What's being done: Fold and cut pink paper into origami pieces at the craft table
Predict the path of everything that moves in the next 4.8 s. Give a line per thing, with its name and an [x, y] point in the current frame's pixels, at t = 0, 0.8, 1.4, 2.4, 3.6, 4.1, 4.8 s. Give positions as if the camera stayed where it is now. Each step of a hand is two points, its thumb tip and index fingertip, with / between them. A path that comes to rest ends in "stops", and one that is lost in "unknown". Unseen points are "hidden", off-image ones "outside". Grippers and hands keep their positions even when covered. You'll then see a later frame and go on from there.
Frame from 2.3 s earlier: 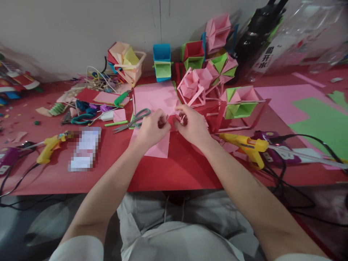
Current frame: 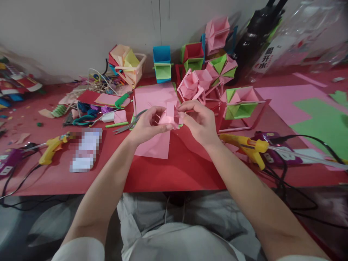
right hand: [180, 113]/[179, 113] [170, 121]/[176, 131] [173, 116]/[175, 125] [171, 118]/[176, 117] [172, 116]/[172, 118] [172, 117]/[174, 116] [169, 118]/[177, 127]

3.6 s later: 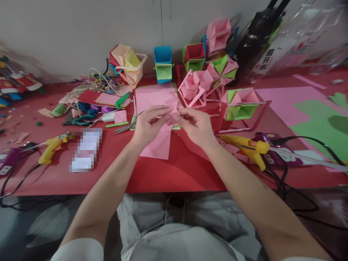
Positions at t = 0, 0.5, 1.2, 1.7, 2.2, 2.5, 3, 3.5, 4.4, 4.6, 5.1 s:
left hand: [170, 117]/[173, 111] [170, 118]/[173, 111] [170, 119]/[172, 114] [172, 120]/[172, 116] [170, 118]/[170, 115] [168, 116]/[169, 113] [170, 118]/[172, 114] [169, 118]/[170, 117] [171, 119]/[171, 118] [170, 118]/[170, 117] [168, 118]/[166, 117]
right hand: [173, 116]/[174, 118] [173, 117]/[175, 117] [171, 119]/[178, 128] [171, 118]/[182, 126] [171, 121]/[178, 123] [172, 120]/[175, 122] [173, 119]/[172, 118] [172, 121]/[172, 120] [177, 117]/[173, 117] stops

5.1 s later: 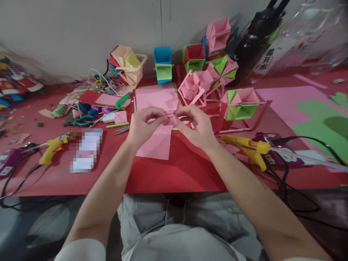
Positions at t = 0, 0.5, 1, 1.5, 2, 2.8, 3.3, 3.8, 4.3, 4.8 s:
left hand: [168, 118]/[166, 117] [168, 119]/[161, 116] [164, 109]/[164, 110] [162, 110]/[165, 108] [161, 111]/[159, 111] [163, 117]/[161, 119] [161, 117]/[159, 121] [168, 118]/[168, 113] [165, 117]/[166, 118] [162, 115]/[163, 115]
right hand: [174, 121]/[176, 117] [174, 118]/[177, 116] [173, 119]/[176, 117] [173, 122]/[170, 123] [171, 123]/[169, 128] [176, 120]/[168, 122] [174, 122]/[166, 125] [179, 117]/[176, 113] [177, 118]/[176, 114] [171, 125]/[172, 111]

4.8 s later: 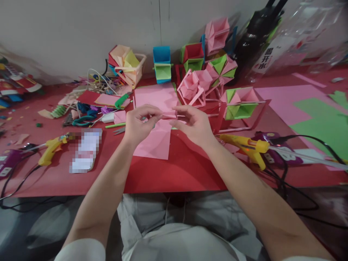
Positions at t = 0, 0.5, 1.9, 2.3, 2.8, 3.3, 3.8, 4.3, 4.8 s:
small folded pink paper: [169, 115] [171, 120] [171, 123] [170, 112] [167, 113] [167, 118] [170, 117] [168, 118] [168, 122]
left hand: [162, 115]/[163, 115] [167, 119]/[163, 106] [170, 119]/[166, 119] [167, 114]/[162, 112] [162, 108]/[163, 107] [161, 117]/[165, 108] [166, 125]/[168, 110] [167, 119]/[168, 113] [167, 117]/[168, 112]
right hand: [170, 125]/[171, 110] [173, 116]/[175, 116] [171, 120]/[171, 112] [178, 113]/[179, 112] [173, 118]/[170, 118] [170, 120]/[172, 120] [174, 117]/[174, 118] [174, 118]/[177, 113] [168, 133]/[174, 132]

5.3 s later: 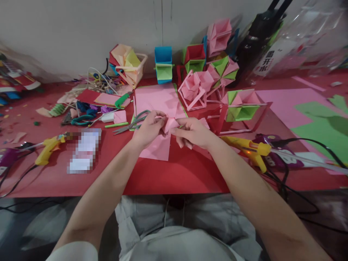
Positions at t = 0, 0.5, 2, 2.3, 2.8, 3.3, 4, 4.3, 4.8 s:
small folded pink paper: [171, 126] [172, 126] [176, 118] [175, 119] [175, 119] [174, 118] [175, 117] stops
left hand: [168, 117]/[165, 116] [169, 118]/[167, 118] [170, 122]/[170, 116] [171, 118]/[169, 119] [172, 119]/[169, 119] stops
right hand: [168, 131]/[169, 134] [166, 134]/[167, 133] [176, 120]/[176, 121] [174, 123]/[174, 124] [175, 123]/[175, 124] [176, 119]/[178, 119] [170, 123]/[178, 115] [173, 121]/[177, 117] [176, 116]/[184, 113]

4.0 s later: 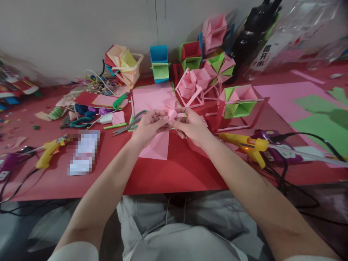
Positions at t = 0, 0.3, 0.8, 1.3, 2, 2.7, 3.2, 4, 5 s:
small folded pink paper: [172, 116] [173, 115] [172, 114] [165, 109] [170, 114] [169, 116] [169, 119] [164, 120] [166, 120]
left hand: [170, 117]/[165, 117] [172, 119]/[166, 117] [171, 119]/[165, 116] [172, 119]/[159, 101] [165, 112]/[164, 113] [164, 117]/[158, 125] [167, 119]/[161, 124] [168, 116]/[165, 119] [167, 118]/[161, 125]
right hand: [167, 123]/[176, 114] [170, 120]/[174, 116] [173, 115]/[181, 112] [167, 116]/[168, 124] [175, 114]/[175, 118] [177, 112]/[173, 112] [172, 115]/[175, 120] [167, 118]/[173, 129] [172, 115]/[176, 124]

